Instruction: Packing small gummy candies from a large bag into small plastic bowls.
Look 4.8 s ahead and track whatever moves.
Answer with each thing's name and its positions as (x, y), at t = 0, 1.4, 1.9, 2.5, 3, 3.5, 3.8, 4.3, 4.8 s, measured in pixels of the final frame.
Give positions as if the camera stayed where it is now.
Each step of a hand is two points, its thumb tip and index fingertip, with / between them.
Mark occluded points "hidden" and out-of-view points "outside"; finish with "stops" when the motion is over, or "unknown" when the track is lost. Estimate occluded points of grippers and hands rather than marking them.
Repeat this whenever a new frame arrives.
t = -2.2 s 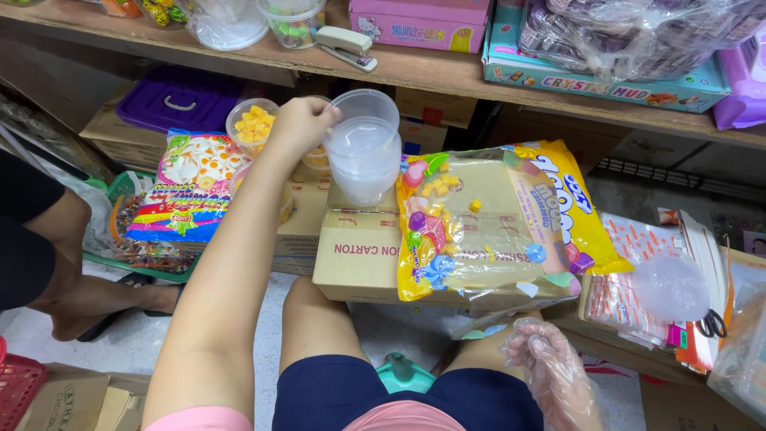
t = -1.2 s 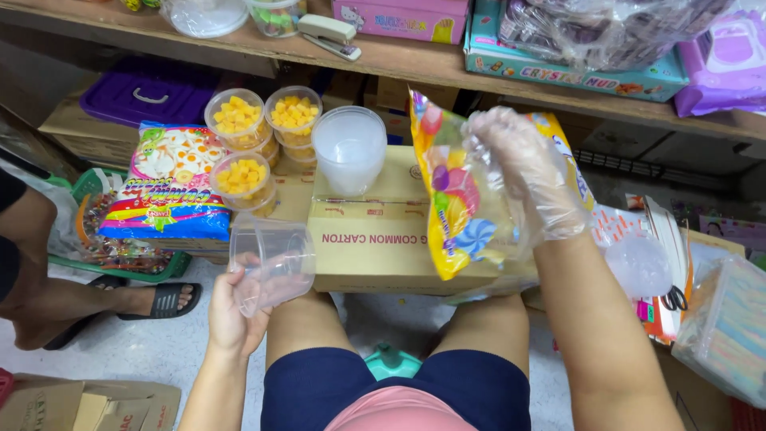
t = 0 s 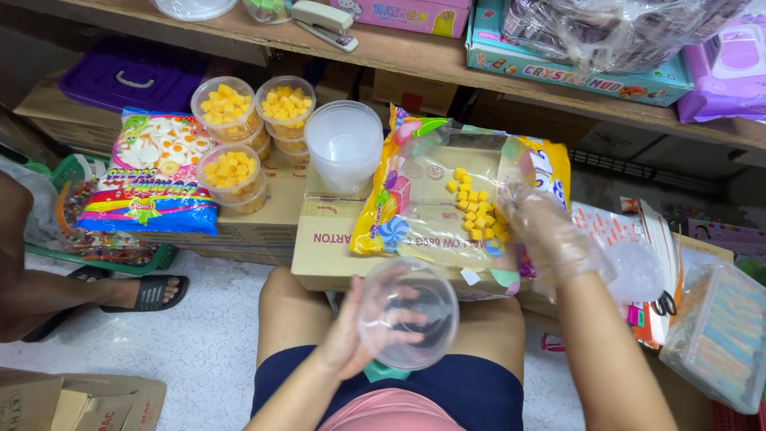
small clear plastic bowl: (408, 314) (440, 323) (441, 326) (437, 317) (434, 318) (436, 318) (434, 316) (438, 302) (454, 209)
left hand: (354, 278)/(407, 271) (410, 304)/(417, 298) (409, 306)/(416, 298) (407, 301)/(413, 292) (403, 300)/(409, 292) (404, 299)/(411, 291) (403, 297)/(411, 291) (404, 285)/(410, 268) (469, 232)/(483, 177)
right hand: (505, 213)/(496, 204) (489, 284)/(464, 275) (482, 243)/(489, 239) (500, 257)/(490, 232) (484, 271)/(467, 234) (492, 223)/(489, 214) (454, 273)/(444, 271) (504, 259)/(488, 251) (538, 253)/(524, 249)

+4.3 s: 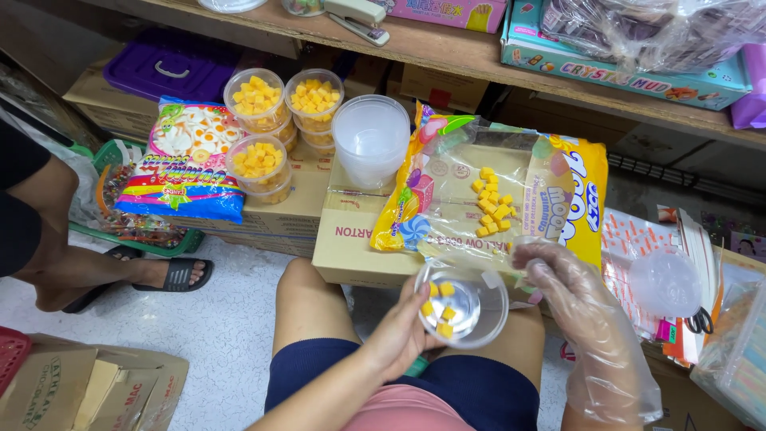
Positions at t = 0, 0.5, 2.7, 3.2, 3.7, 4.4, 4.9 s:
small clear plastic bowl: (461, 303) (484, 208) hidden hidden (392, 199) (407, 208) (414, 225)
left hand: (427, 283)/(434, 266) (496, 233)/(516, 177) unknown
right hand: (535, 263)/(518, 254) (572, 259)/(556, 253) unknown

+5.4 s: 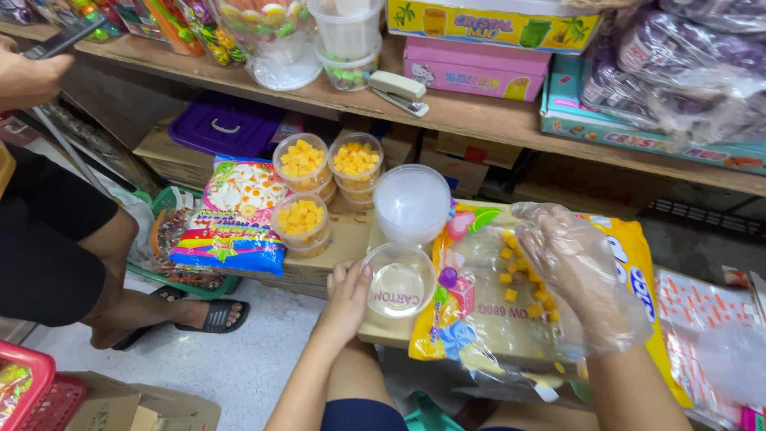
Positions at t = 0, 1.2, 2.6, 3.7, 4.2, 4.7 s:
wide clear plastic candy tub: (349, 69) (349, 69) (521, 193) (520, 318) (515, 319) (522, 316)
round clear plastic lid: (348, 53) (348, 53) (523, 178) (528, 312) (527, 309) (534, 307)
clear tub holding white cups: (346, 24) outside (359, 44) (366, 82) stops
left hand: (365, 267)/(371, 261) (360, 17)/outside (365, 76)/(327, 43) (485, 326)/(504, 286) (484, 316)/(479, 269) (477, 288)/(527, 298)
right hand: (516, 227)/(527, 223) (410, 113)/(414, 111) (587, 201)/(570, 188) (557, 375)/(563, 347) (545, 363)/(537, 332) (558, 355)/(553, 334)

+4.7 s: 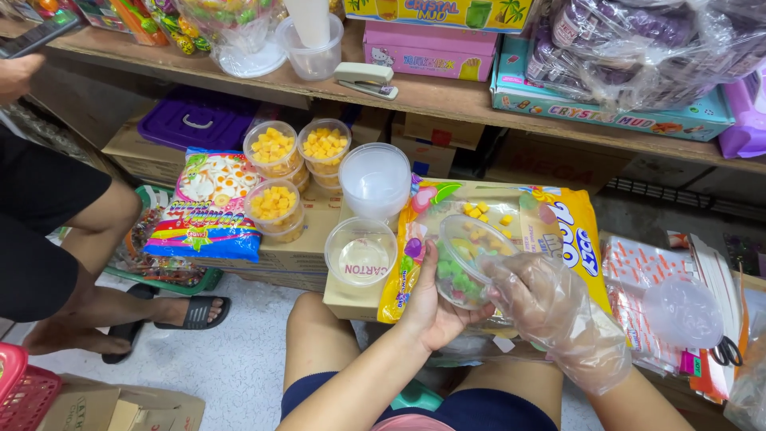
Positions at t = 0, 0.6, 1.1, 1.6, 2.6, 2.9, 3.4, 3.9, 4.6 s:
wide clear plastic candy tub: (470, 263) (475, 247) (471, 255) (456, 256) (457, 261) (467, 267) (470, 255) (483, 260) (486, 266)
round clear plastic lid: (478, 251) (481, 230) (478, 239) (471, 240) (469, 247) (476, 252) (473, 234) (489, 242) (489, 257)
left hand: (429, 240)/(477, 250) (436, 217)/(477, 237) (434, 232)/(474, 249) (464, 275)/(427, 232) (498, 285)/(434, 249) (507, 296)/(445, 253) (430, 237)/(477, 243) (440, 226)/(499, 253) (439, 238)/(504, 255)
right hand: (491, 283)/(486, 264) (501, 250)/(503, 259) (493, 273)/(499, 270) (480, 262)/(488, 238) (448, 234)/(465, 222) (458, 228)/(472, 218) (509, 275)/(498, 245) (517, 267)/(510, 262) (552, 285)/(519, 248)

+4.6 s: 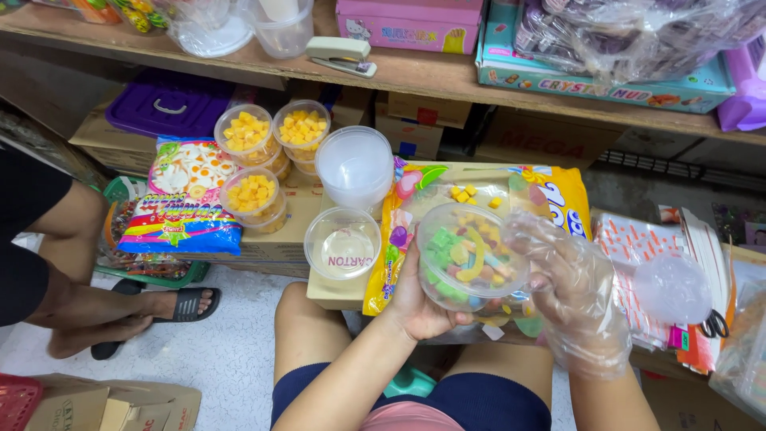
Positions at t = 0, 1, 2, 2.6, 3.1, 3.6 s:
wide clear plastic candy tub: (470, 260) (493, 283) (473, 260) (447, 241) (470, 229) (501, 214)
round clear plastic lid: (473, 250) (497, 278) (475, 253) (576, 240) (622, 274) (632, 285)
left hand: (421, 230)/(491, 245) (448, 237)/(502, 261) (407, 244)/(449, 226) (400, 233)/(440, 213) (483, 215)/(466, 177) (523, 207)/(510, 153)
right hand: (538, 284)/(504, 242) (493, 203)/(493, 229) (505, 194)/(504, 205) (598, 245)/(598, 232) (672, 277)/(674, 263) (679, 286)/(668, 272)

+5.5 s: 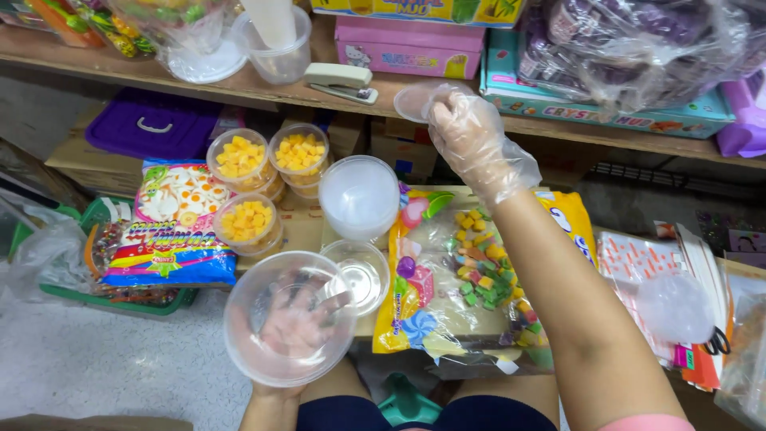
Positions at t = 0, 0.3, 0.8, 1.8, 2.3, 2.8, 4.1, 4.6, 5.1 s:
wide clear plastic candy tub: (290, 318) (271, 308) (321, 338) (366, 366) (393, 369) (410, 382) (431, 322) (447, 339) (460, 332)
left hand: (233, 307)/(300, 267) (219, 303)/(279, 264) (257, 322)/(323, 286) (305, 341)/(366, 308) (331, 338)/(391, 312) (350, 350)/(408, 326) (382, 303)/(433, 298) (394, 313)/(441, 299) (408, 308)/(449, 294)
right hand: (471, 132)/(446, 122) (420, 149)/(425, 100) (466, 310)/(451, 258) (487, 243)/(478, 236) (509, 265)/(491, 255) (523, 295)/(504, 268) (516, 294)/(503, 276) (538, 285)/(537, 271) (562, 275)/(500, 263)

